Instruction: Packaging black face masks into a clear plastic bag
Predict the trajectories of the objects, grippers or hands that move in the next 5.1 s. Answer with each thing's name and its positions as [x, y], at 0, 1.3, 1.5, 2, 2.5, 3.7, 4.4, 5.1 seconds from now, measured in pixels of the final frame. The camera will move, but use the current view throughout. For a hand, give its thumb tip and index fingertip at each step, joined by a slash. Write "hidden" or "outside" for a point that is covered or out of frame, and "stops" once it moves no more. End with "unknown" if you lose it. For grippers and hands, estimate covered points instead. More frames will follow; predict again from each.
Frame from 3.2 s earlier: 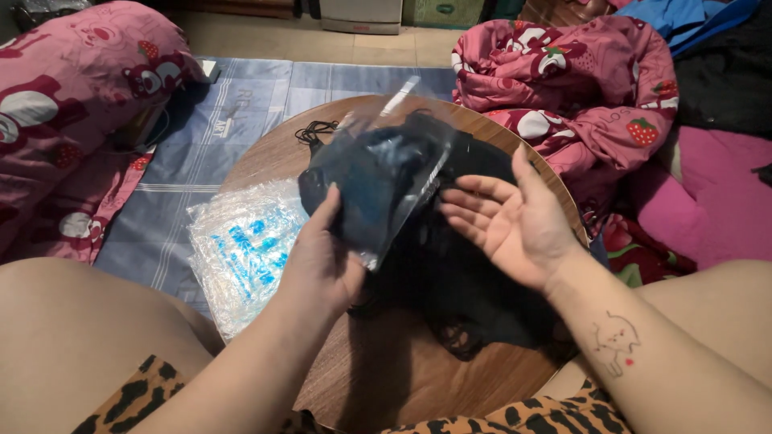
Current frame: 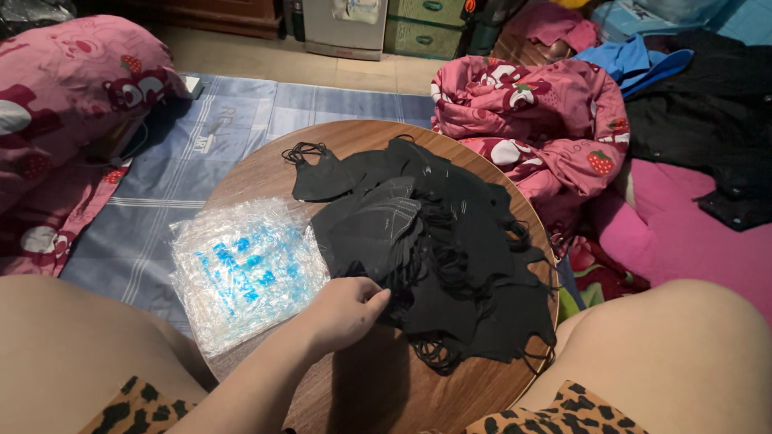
small stack of black face masks: hidden hidden hidden [484, 261] [469, 239] [396, 255] [390, 250] [384, 250]
black face mask: hidden hidden hidden hidden hidden [493, 266] [478, 238] [429, 245]
left hand: [388, 292]/[384, 298] [389, 282]/[379, 295] [385, 278]/[378, 292] [385, 267]/[384, 274] [384, 244]/[383, 239] [400, 239]/[412, 267] [384, 235]/[400, 258] [393, 226]/[407, 255]
right hand: [748, 260]/[738, 256] [655, 191]/[656, 194] [525, 204]/[536, 192] [483, 251]/[510, 233] [476, 227]/[486, 209] [493, 253]/[508, 231] [492, 220]/[505, 209] [452, 221]/[455, 210]

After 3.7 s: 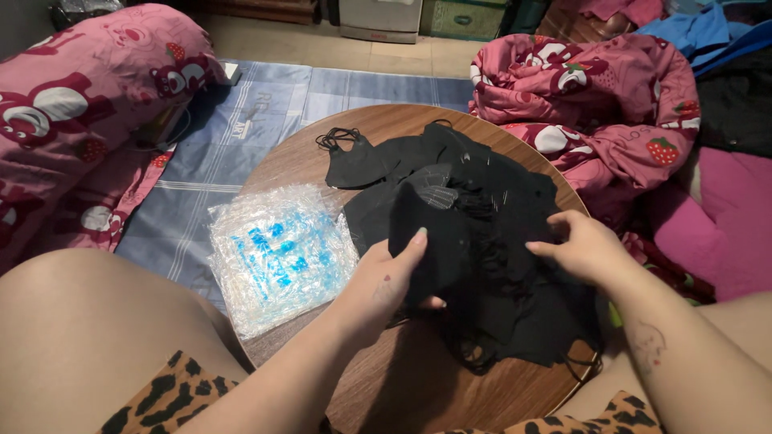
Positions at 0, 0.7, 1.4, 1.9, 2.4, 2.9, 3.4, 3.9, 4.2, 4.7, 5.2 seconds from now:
small stack of black face masks: [428, 245] [422, 239] [416, 239] [444, 250] [445, 254] [446, 254] [441, 255] [411, 232] [425, 241] stops
black face mask: [531, 259] [517, 229] [463, 236] [458, 251] hidden hidden hidden hidden hidden hidden hidden
left hand: [433, 229]/[444, 258] [417, 224]/[433, 248] [427, 214]/[440, 245] [453, 232]/[456, 263] [456, 233]/[461, 268] [452, 238]/[459, 273] [449, 236]/[456, 275] [401, 210]/[415, 247] [418, 217]/[432, 257] stops
right hand: [531, 246]/[548, 223] [533, 210]/[548, 199] [489, 210]/[493, 199] [459, 213]/[457, 197] [456, 218]/[452, 203] [455, 218]/[450, 205] [452, 229]/[447, 211] [485, 237]/[488, 204] [519, 242]/[540, 216] [521, 250]/[546, 227] [520, 250]/[547, 230]

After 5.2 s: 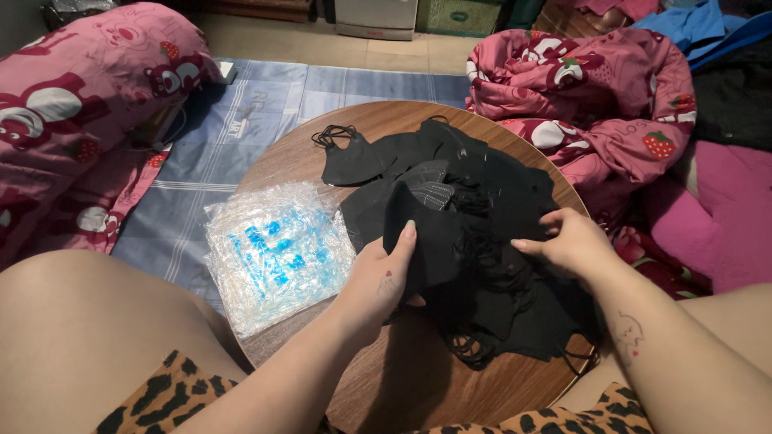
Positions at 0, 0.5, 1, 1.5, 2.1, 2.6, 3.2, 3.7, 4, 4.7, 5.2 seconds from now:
small stack of black face masks: [423, 239] [424, 239] [411, 232] [417, 240] [436, 246] [446, 255] [447, 259] [416, 235] [421, 235] [412, 233] [426, 235]
black face mask: [525, 245] [525, 243] [513, 206] [471, 238] [460, 244] hidden hidden hidden hidden hidden hidden
black face mask: hidden hidden hidden hidden hidden hidden hidden hidden [525, 255] [511, 239] [478, 269]
left hand: [414, 218]/[429, 255] [415, 217]/[428, 253] [402, 214]/[419, 245] [424, 221]/[436, 257] [443, 223]/[451, 258] [457, 237]/[456, 273] [451, 235]/[454, 271] [409, 216]/[424, 247] [413, 218]/[427, 249] [406, 219]/[420, 242] [438, 234]/[439, 269]
right hand: [517, 247]/[544, 226] [518, 246]/[548, 224] [511, 191]/[523, 176] [469, 213]/[476, 195] [460, 203]/[457, 182] [450, 212]/[442, 193] [445, 220]/[449, 215] [509, 229]/[524, 213] [522, 255]/[539, 230] [511, 215]/[515, 216] [463, 247]/[469, 239]

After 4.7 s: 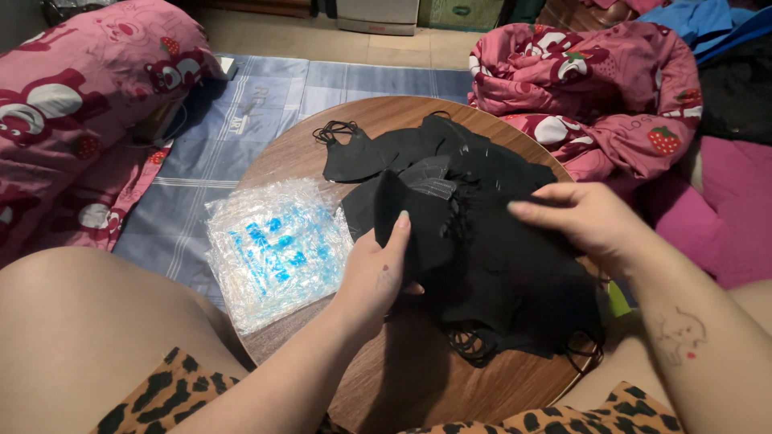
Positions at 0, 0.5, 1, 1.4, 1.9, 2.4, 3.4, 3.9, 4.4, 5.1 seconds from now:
small stack of black face masks: [413, 229] [427, 231] [400, 221] [431, 241] [443, 249] [444, 250] [433, 240] [431, 235] [439, 242] [421, 232]
black face mask: [513, 235] [479, 265] [452, 220] [455, 235] hidden hidden hidden hidden hidden hidden
black face mask: hidden hidden hidden hidden hidden hidden hidden hidden [525, 242] [538, 185]
left hand: [406, 215]/[420, 239] [439, 230]/[440, 265] [401, 208]/[416, 239] [442, 220]/[449, 256] [453, 227]/[456, 265] [455, 231]/[456, 271] [428, 220]/[434, 257] [427, 216]/[437, 256] [439, 226]/[446, 264] [413, 214]/[428, 245]
right hand: [513, 211]/[517, 212] [465, 244]/[470, 236] [473, 201]/[477, 193] [466, 198]/[465, 176] [452, 204]/[441, 188] [453, 207]/[441, 193] [456, 236]/[452, 189] [517, 217]/[537, 195] [519, 242]/[544, 218] [552, 170]/[539, 159]

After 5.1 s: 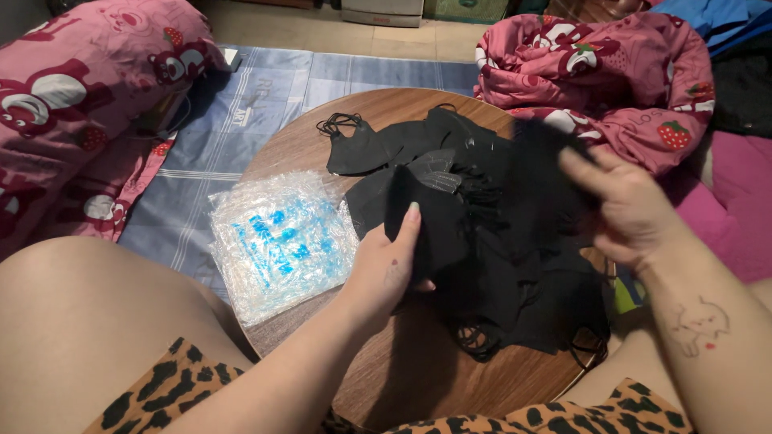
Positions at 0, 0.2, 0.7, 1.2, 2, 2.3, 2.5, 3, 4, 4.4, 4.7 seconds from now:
small stack of black face masks: [426, 225] [429, 222] [429, 222] [429, 226] [443, 239] [449, 242] [451, 243] [451, 244] [440, 234] [433, 225] [442, 231]
black face mask: [545, 178] [495, 248] [488, 249] [492, 205] [463, 240] hidden hidden hidden hidden hidden hidden
left hand: [418, 207]/[432, 238] [435, 207]/[443, 250] [442, 216]/[448, 254] [445, 213]/[456, 252] [456, 217]/[465, 254] [460, 217]/[466, 258] [461, 219]/[465, 260] [462, 224]/[463, 266] [439, 209]/[442, 257] [428, 202]/[437, 249] [440, 210]/[444, 258]
right hand: [560, 163]/[547, 152] [491, 233]/[493, 223] [483, 229]/[489, 222] [500, 170]/[510, 156] [457, 202]/[449, 170] [450, 208]/[444, 175] [450, 210]/[444, 179] [453, 210]/[447, 186] [463, 229]/[459, 187] [516, 219]/[533, 190] [522, 243]/[547, 212]

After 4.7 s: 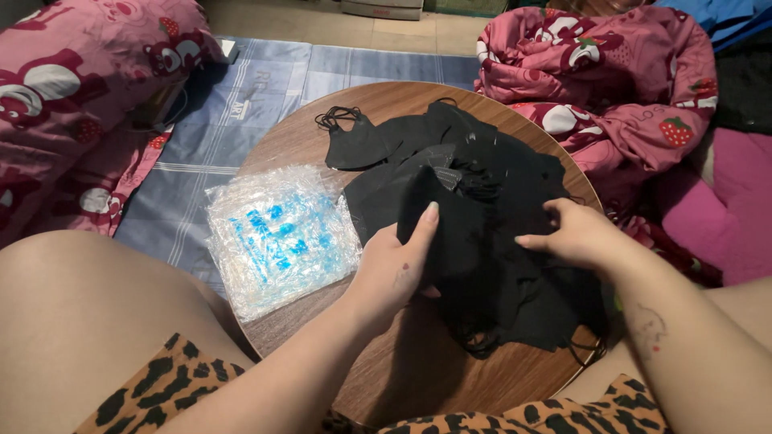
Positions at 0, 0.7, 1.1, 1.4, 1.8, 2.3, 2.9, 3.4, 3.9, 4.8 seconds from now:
small stack of black face masks: [442, 227] [437, 227] [437, 226] [421, 222] [436, 226] [449, 238] [446, 234] [440, 215] stops
black face mask: [528, 235] [517, 187] [558, 155] [473, 210] [462, 220] hidden hidden hidden hidden hidden
left hand: [439, 206]/[443, 254] [432, 206]/[440, 246] [429, 204]/[444, 242] [437, 195]/[453, 245] [452, 199]/[460, 244] [462, 210]/[464, 251] [450, 207]/[457, 249] [455, 220]/[448, 250] [438, 241]/[432, 240] [434, 245]/[435, 243]
right hand: [521, 239]/[547, 208] [541, 180]/[571, 160] [587, 126]/[602, 147] [476, 180]/[480, 152] [470, 187]/[465, 159] [451, 204]/[445, 174] [456, 213]/[452, 173] [465, 183]/[466, 162] [435, 201]/[444, 174] [434, 202]/[439, 175]

